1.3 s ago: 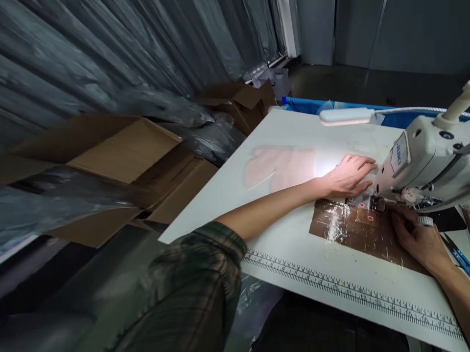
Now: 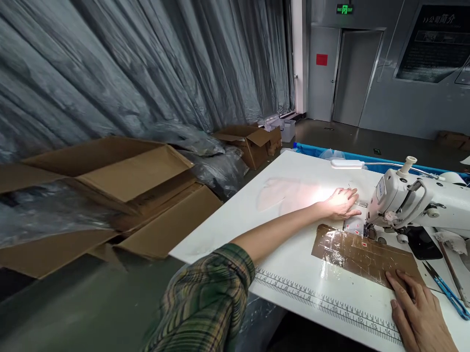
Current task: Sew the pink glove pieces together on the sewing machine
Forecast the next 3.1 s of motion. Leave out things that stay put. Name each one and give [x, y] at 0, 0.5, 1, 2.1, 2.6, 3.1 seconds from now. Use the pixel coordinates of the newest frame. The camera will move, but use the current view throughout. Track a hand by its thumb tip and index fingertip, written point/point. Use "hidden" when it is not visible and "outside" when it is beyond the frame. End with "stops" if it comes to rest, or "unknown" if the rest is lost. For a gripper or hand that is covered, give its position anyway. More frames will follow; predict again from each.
sheer pink fabric piece: [352, 207] [357, 192] hidden hidden hidden hidden
left hand: [359, 212]/[358, 198] [365, 191]/[366, 185] [349, 224]/[352, 209] [314, 275]/[318, 250] unknown

